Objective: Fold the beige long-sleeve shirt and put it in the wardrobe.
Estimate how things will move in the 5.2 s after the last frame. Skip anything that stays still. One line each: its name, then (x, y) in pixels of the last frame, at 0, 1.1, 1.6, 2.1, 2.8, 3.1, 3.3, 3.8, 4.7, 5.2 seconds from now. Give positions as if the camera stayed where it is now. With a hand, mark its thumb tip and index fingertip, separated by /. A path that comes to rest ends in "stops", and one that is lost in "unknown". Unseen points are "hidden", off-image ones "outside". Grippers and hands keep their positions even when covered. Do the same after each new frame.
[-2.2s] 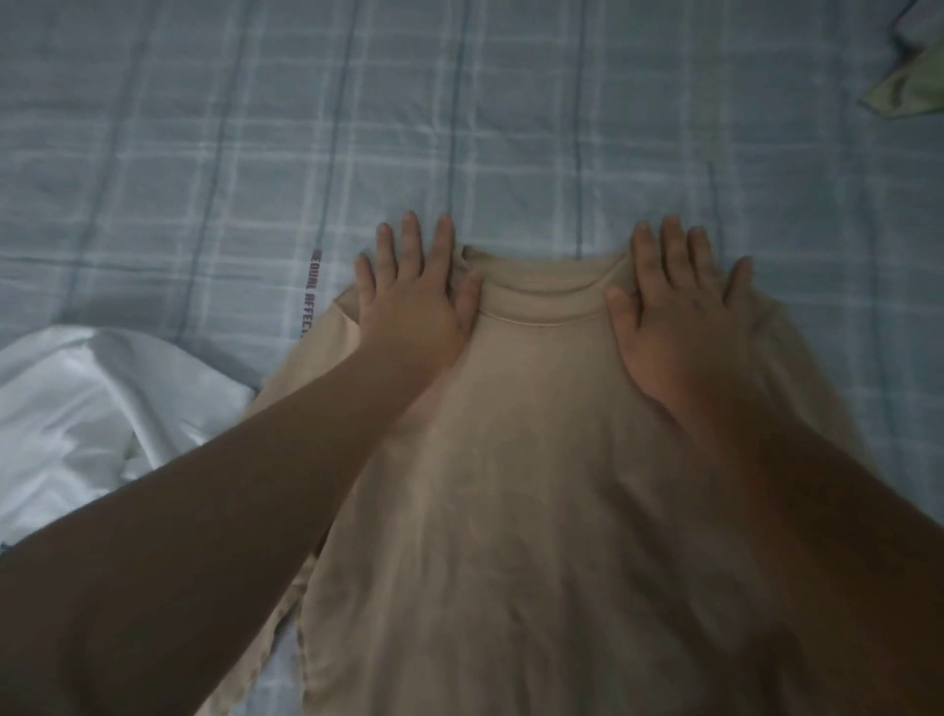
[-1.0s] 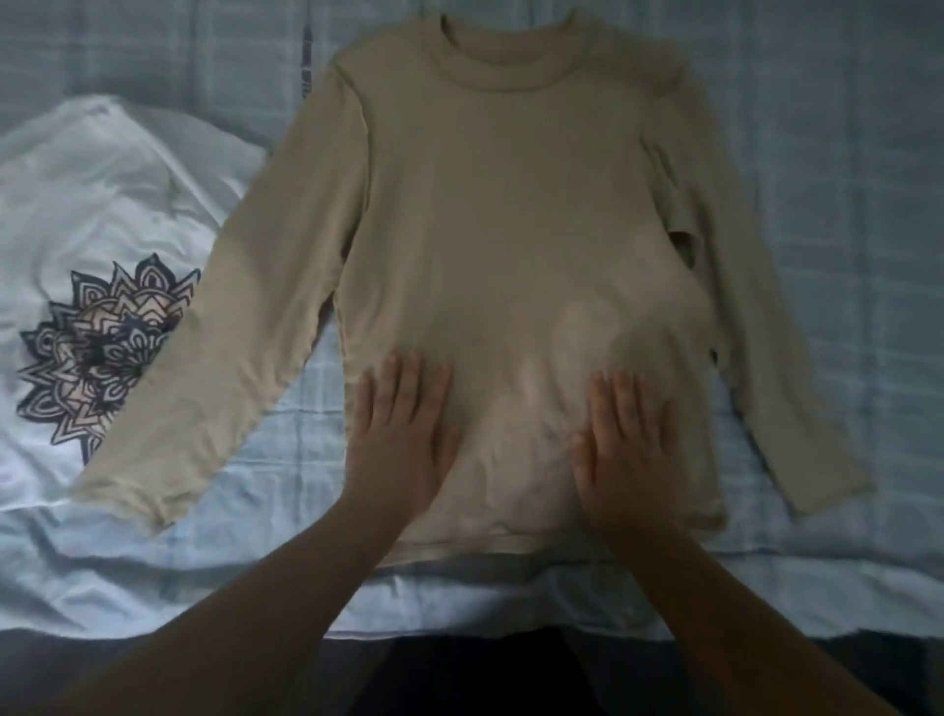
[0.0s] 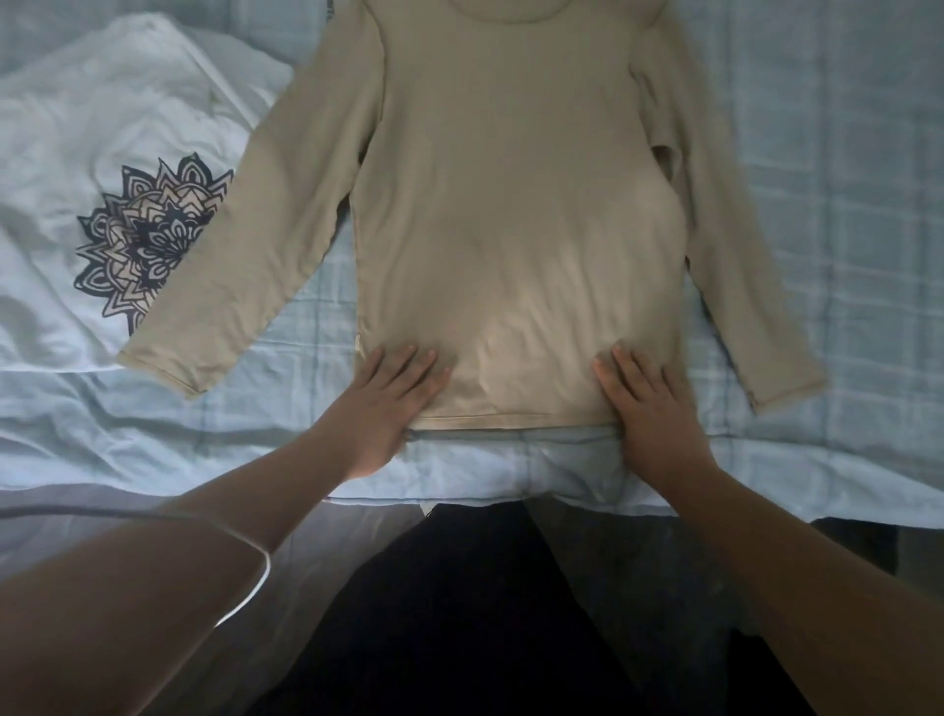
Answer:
beige long-sleeve shirt: (516, 207) (516, 207) (505, 207) (476, 222) (470, 209) (523, 230) (514, 248) (482, 283) (441, 251) (458, 235)
left hand: (399, 425)/(442, 362) (225, 319)/(211, 272) (119, 324)/(120, 338) outside outside (89, 97)/(103, 81) (316, 54)/(323, 30) (604, 115)/(596, 79) (748, 216)/(774, 181) (855, 132)/(844, 122)
right hand: (636, 417)/(605, 362) (363, 286)/(335, 230) (191, 305)/(179, 256) (26, 236)/(31, 174) outside (200, 66)/(192, 92) outside/(372, 10) (656, 55)/(648, 52) (807, 281)/(831, 307) outside

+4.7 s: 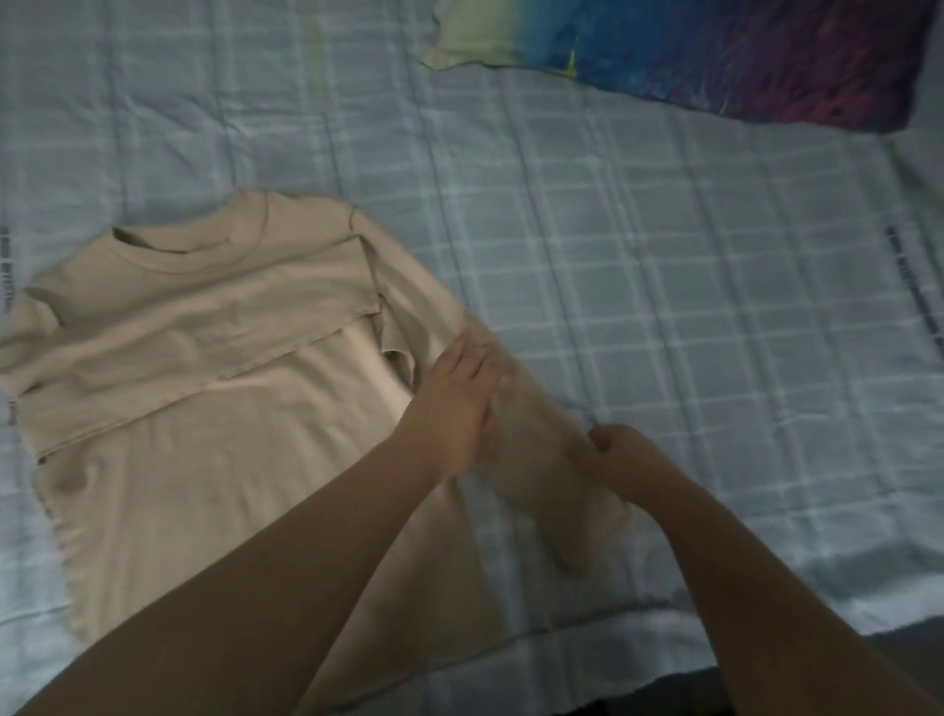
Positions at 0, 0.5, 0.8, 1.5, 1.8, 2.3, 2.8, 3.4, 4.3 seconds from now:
beige long-sleeve shirt: (243, 443) (308, 413) (326, 395) (365, 359) (347, 376) (315, 390) (223, 432) (232, 442) (235, 479)
left hand: (480, 409)/(500, 364) (577, 286)/(569, 272) (559, 279)/(550, 282) (577, 248)/(580, 228) (589, 258)/(591, 216) (533, 253)/(546, 245) (64, 334)/(91, 335) (62, 401)/(53, 355) outside
right hand: (567, 444)/(593, 469) (668, 289)/(683, 297) (687, 296)/(704, 302) (734, 251)/(738, 256) (718, 261)/(724, 272) (615, 257)/(590, 238) (180, 342)/(189, 289) (120, 381)/(136, 335) (462, 607)/(461, 613)

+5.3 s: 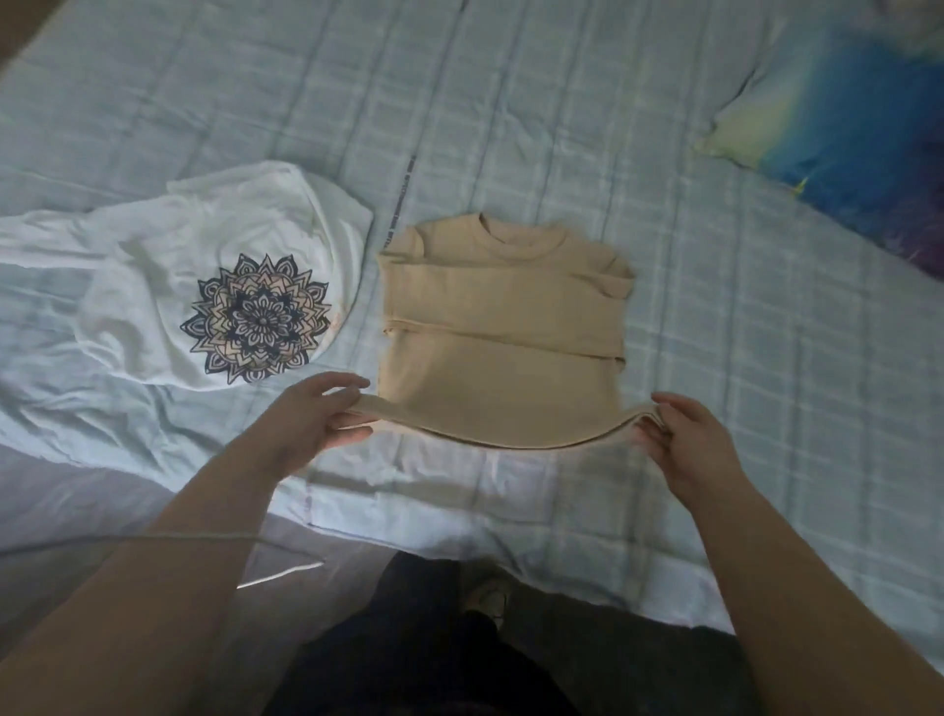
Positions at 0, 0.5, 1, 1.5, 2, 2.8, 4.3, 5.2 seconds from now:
beige long-sleeve shirt: (501, 354) (508, 301) (512, 279) (509, 293) (509, 293) (511, 290) (447, 288) (447, 288)
left hand: (358, 393)/(366, 384) (384, 212)/(398, 217) (439, 239)/(436, 208) (449, 324)/(451, 293) (490, 309)/(489, 291) (624, 268)/(623, 240) (419, 326)/(429, 295) (403, 363)/(420, 309)
right hand: (662, 407)/(654, 397) (640, 240)/(634, 250) (588, 247)/(596, 225) (567, 331)/(576, 298) (601, 333)/(603, 306) (607, 347)/(613, 355) (464, 321)/(464, 300) (479, 360)/(470, 321)

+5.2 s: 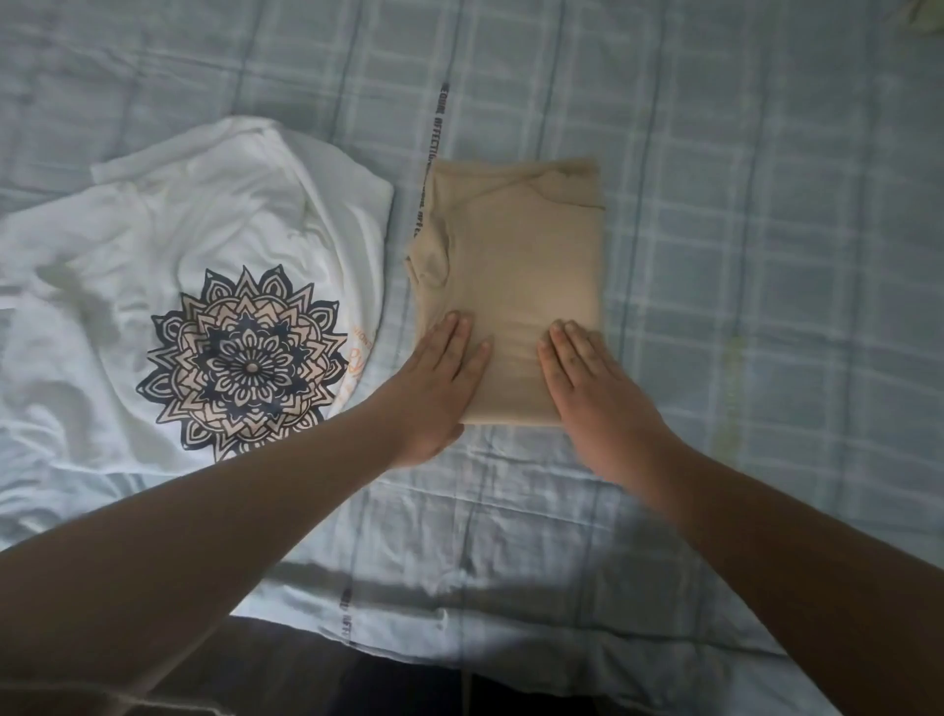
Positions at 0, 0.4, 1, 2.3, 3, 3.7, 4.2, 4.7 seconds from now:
beige long-sleeve shirt: (512, 292) (518, 346) (529, 303) (524, 303) (531, 327) hidden hidden hidden
left hand: (459, 415)/(480, 334) (456, 413)/(494, 405) (467, 266)/(458, 273) (441, 260)/(402, 278) (396, 304)/(404, 309) unknown
right hand: (575, 405)/(554, 343) (587, 453)/(549, 413) (611, 243)/(613, 271) (608, 275)/(630, 289) (684, 293)/(651, 289) unknown

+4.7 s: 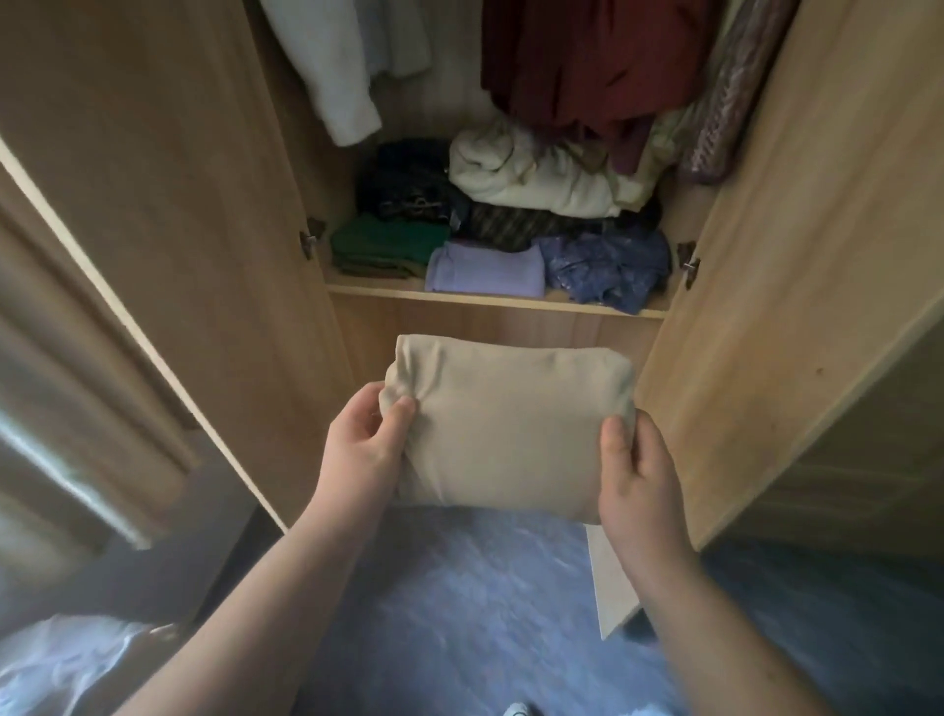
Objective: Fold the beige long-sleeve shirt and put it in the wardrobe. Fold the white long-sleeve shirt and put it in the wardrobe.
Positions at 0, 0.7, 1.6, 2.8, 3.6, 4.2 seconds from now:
beige long-sleeve shirt: (509, 428) (482, 271) (488, 244) hidden hidden hidden
left hand: (407, 398)/(420, 407) (434, 256)/(435, 267) (476, 228)/(475, 217) (803, 664)/(873, 632) outside outside
right hand: (614, 417)/(596, 424) (533, 262)/(533, 272) (507, 237)/(512, 221) outside unknown

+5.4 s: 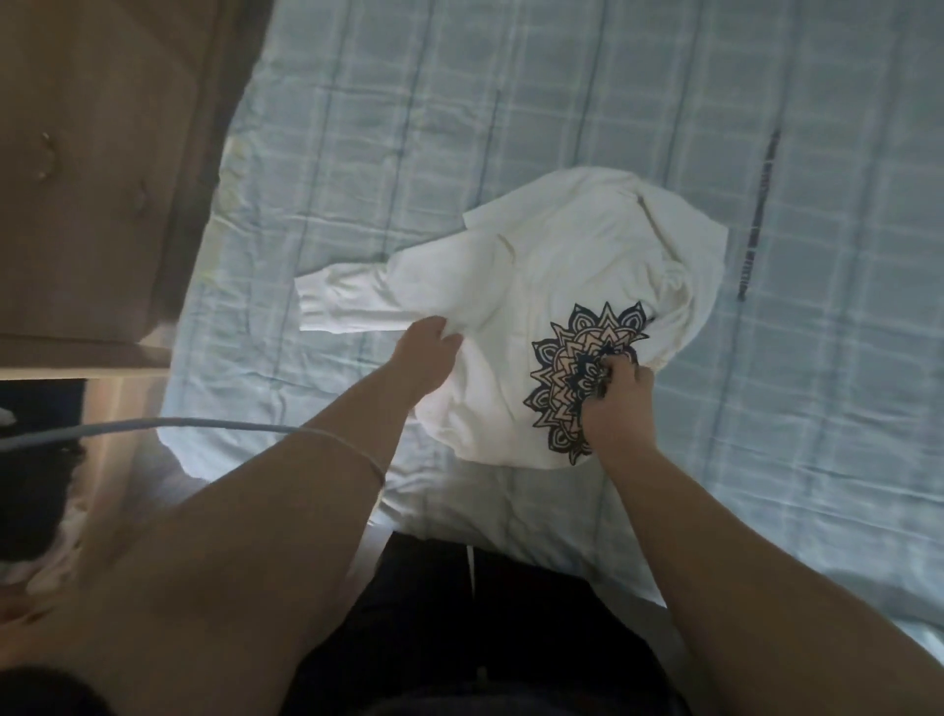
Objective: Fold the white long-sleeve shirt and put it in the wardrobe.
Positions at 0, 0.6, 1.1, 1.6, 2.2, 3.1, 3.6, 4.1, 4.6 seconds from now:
white long-sleeve shirt with mandala print: (546, 317) (565, 390) outside outside hidden hidden hidden hidden hidden
left hand: (454, 334)/(450, 339) (511, 516)/(560, 515) outside unknown
right hand: (597, 401)/(602, 363) (502, 465)/(532, 430) unknown

